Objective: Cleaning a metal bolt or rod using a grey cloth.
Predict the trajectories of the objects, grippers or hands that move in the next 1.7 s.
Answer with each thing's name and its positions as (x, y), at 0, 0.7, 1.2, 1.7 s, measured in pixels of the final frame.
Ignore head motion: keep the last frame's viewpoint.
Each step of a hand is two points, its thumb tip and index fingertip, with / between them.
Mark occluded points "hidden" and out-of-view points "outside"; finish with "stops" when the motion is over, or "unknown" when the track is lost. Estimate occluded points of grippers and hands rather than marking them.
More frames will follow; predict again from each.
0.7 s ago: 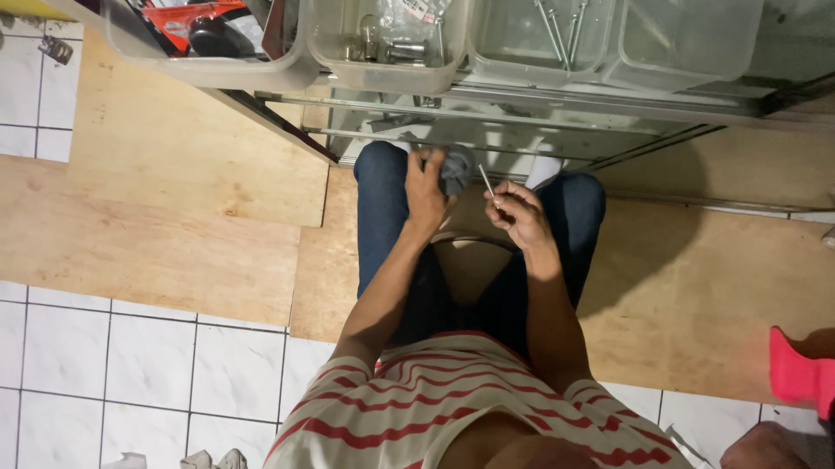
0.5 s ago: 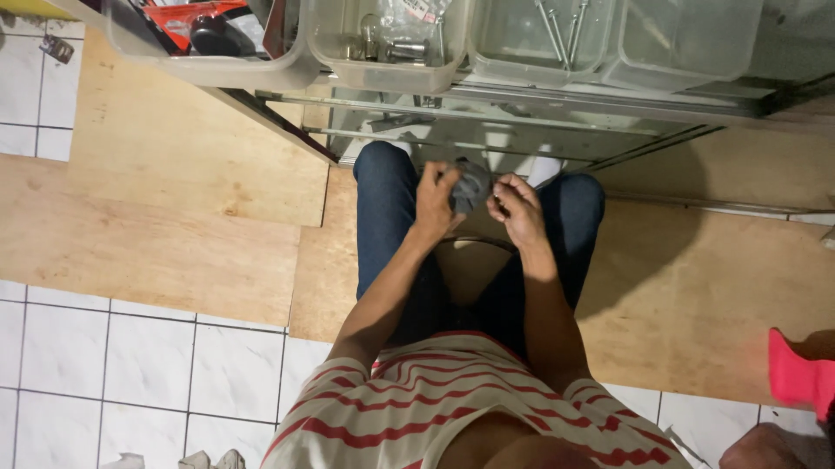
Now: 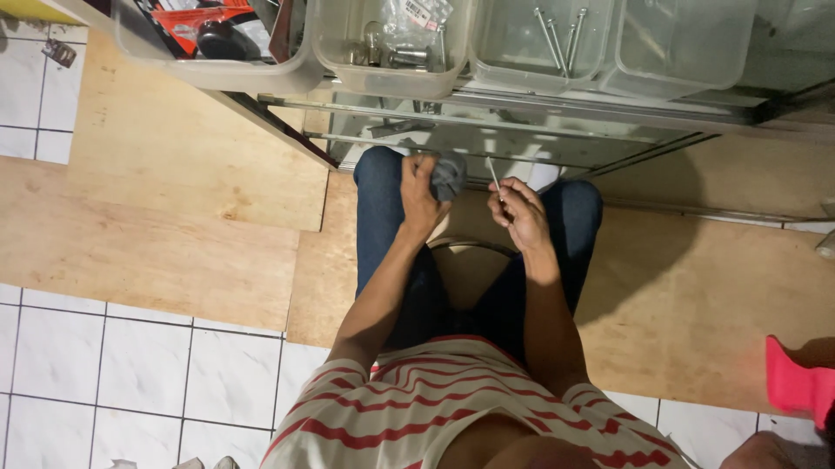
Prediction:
grey cloth: (447, 176) (454, 184) (439, 131) (475, 100)
long silver metal bolt: (496, 179) (505, 166) (524, 146) (517, 155)
left hand: (448, 192)/(436, 157) (453, 204)/(445, 166) (433, 142)/(435, 105) (446, 153)/(473, 57)
right hand: (502, 191)/(494, 192) (517, 184)/(506, 180) (542, 180)/(536, 167) (540, 184)/(531, 166)

